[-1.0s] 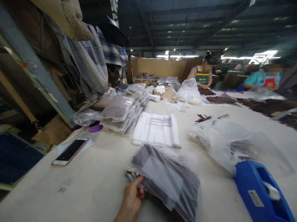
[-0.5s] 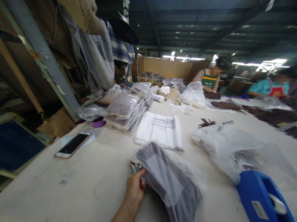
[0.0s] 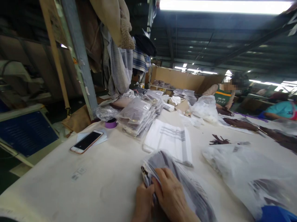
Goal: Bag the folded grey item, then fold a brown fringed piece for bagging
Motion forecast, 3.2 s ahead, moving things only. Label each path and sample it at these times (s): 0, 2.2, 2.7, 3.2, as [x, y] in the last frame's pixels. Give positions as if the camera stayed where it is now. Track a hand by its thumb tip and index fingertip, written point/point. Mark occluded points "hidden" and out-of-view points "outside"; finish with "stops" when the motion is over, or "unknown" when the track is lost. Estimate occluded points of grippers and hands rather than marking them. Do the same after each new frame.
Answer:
folded dark grey item: [179, 185] [176, 199] [176, 192] [177, 194]
clear plastic packaging bag: [180, 185] [174, 203] [172, 197] [174, 200]
left hand: [156, 182]/[156, 187] [157, 212]/[164, 195] [187, 220]/[184, 191] [186, 216]/[186, 196]

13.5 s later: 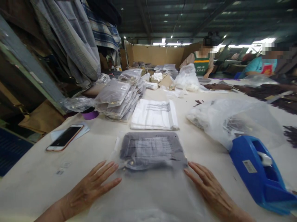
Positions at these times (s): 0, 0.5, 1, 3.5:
clear plastic packaging bag: [151, 173] [151, 157] [150, 156] [151, 152]
left hand: [101, 181]/[121, 180] [113, 157]/[116, 164] [109, 157]/[115, 156] [155, 158]/[160, 145]
right hand: [201, 180]/[187, 171] [186, 165]/[182, 169] [181, 160]/[182, 166] [184, 155]/[185, 163]

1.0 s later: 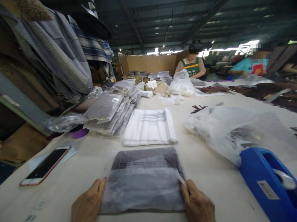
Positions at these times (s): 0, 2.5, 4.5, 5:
left hand: [95, 189]/[103, 185] [151, 187]/[154, 169] unknown
right hand: [182, 185]/[184, 193] [183, 188]/[186, 198] outside outside

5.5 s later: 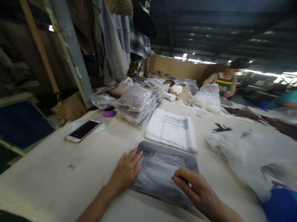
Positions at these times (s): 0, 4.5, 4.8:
right hand: [177, 180]/[179, 191] [277, 159]/[279, 160] [268, 149]/[271, 151]

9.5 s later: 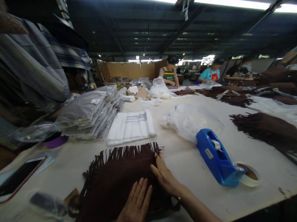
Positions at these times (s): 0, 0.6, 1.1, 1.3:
right hand: [150, 169]/[151, 156] [165, 164]/[162, 156] [163, 165]/[159, 158] [162, 159]/[160, 157]

